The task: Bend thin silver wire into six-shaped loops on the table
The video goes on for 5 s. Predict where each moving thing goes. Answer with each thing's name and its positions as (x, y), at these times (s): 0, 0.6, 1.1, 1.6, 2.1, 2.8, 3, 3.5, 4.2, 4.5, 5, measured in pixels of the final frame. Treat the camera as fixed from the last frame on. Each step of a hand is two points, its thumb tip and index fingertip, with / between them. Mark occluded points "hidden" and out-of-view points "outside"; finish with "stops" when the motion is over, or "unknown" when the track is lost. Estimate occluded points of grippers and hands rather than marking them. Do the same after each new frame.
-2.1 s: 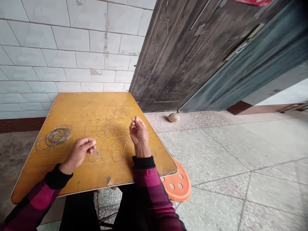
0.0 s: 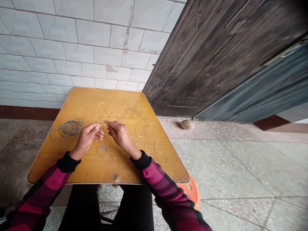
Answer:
thin silver wire piece: (99, 119) (99, 120) (101, 122) (102, 125) (102, 125) (101, 124) (101, 124) (102, 125) (102, 124) (100, 123) (87, 105)
left hand: (100, 127)/(101, 127) (101, 127)/(102, 130) (103, 131)/(103, 133) (104, 133)/(104, 138) (104, 133)/(103, 139) (99, 128)/(98, 127) (98, 127)/(97, 126) (100, 129)/(100, 126) (100, 129)/(100, 127) (98, 127)/(98, 127) (85, 110)/(85, 111)
right hand: (109, 126)/(103, 122) (110, 130)/(102, 124) (108, 131)/(105, 131) (107, 132)/(105, 133) (107, 131)/(105, 133) (105, 131)/(105, 129) (106, 129)/(103, 130) (107, 130)/(102, 126) (107, 131)/(102, 126) (106, 130)/(103, 125) (109, 128)/(106, 125)

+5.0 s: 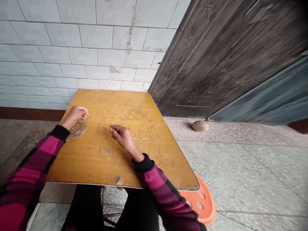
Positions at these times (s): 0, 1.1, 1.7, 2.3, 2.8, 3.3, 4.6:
thin silver wire piece: hidden hidden (65, 138) (71, 141) (71, 145) (73, 147) (78, 162)
right hand: (111, 129)/(109, 126) (109, 134)/(106, 133) (91, 139)/(90, 139) (83, 143)/(83, 141) (79, 145)/(79, 139) (80, 144)/(80, 140) (89, 158)/(89, 155)

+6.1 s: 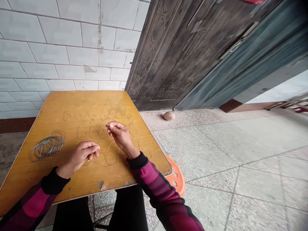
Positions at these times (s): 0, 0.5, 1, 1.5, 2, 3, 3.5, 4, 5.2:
thin silver wire piece: (103, 136) (111, 133) (98, 141) (101, 138) (100, 139) (96, 144) (105, 138) (105, 139) (78, 121)
left hand: (100, 147)/(98, 153) (99, 147)/(97, 153) (99, 146)/(98, 152) (98, 145)/(97, 151) (99, 148)/(98, 153) (99, 148)/(97, 154) (102, 154)/(101, 161) (102, 154)/(100, 162) (83, 135)/(83, 135)
right hand: (110, 125)/(109, 127) (126, 116)/(126, 115) (99, 135)/(99, 133) (108, 126)/(108, 124) (104, 129)/(103, 127) (98, 138)/(97, 135) (112, 124)/(111, 122) (115, 122)/(114, 121) (96, 140)/(94, 139)

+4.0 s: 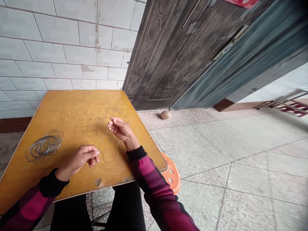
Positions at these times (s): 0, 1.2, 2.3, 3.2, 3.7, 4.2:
thin silver wire piece: (103, 137) (76, 119) (86, 128) (88, 130) stops
left hand: (99, 151)/(98, 160) (81, 133)/(81, 133) (85, 135)/(87, 133) (89, 138)/(90, 143) (87, 136)/(89, 136) (87, 138)/(89, 135)
right hand: (112, 120)/(112, 119) (93, 138)/(92, 137) (94, 137)/(86, 133) (94, 135)/(89, 134) stops

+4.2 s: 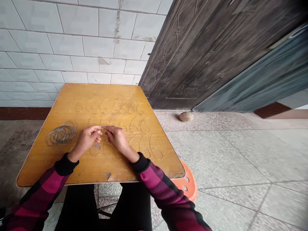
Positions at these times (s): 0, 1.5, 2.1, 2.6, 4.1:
thin silver wire piece: (102, 126) (99, 125) (74, 104) (71, 108) (70, 109)
left hand: (100, 131)/(101, 129) (97, 127)/(97, 131) (75, 111)/(73, 112) (74, 109)/(72, 108) (57, 156)/(54, 158)
right hand: (106, 130)/(101, 129) (104, 132)/(102, 131) (107, 131)/(106, 129) (108, 131)/(107, 130) (110, 131)/(109, 129)

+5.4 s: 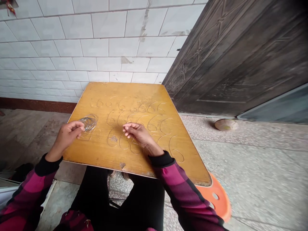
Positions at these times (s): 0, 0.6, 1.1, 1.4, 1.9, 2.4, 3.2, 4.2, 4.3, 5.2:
thin silver wire piece: (87, 133) (122, 122) (120, 112) (114, 111) (119, 112) (120, 122) (134, 125) (131, 113) (121, 102) (110, 105)
left hand: (84, 128)/(85, 128) (116, 120)/(115, 119) (104, 111)/(102, 114) (95, 108)/(93, 109) (102, 112)/(101, 112) (116, 122)/(116, 121) (126, 136)/(124, 138) (118, 124)/(117, 125) (115, 122)/(114, 123) (114, 121)/(113, 121)
right hand: (125, 128)/(124, 127) (127, 129)/(124, 127) (139, 120)/(135, 118) (136, 122)/(134, 120) (136, 120)/(134, 118) (124, 129)/(123, 123) (142, 116)/(141, 115) (149, 113)/(150, 112) (135, 120)/(135, 118) (126, 126)/(124, 124)

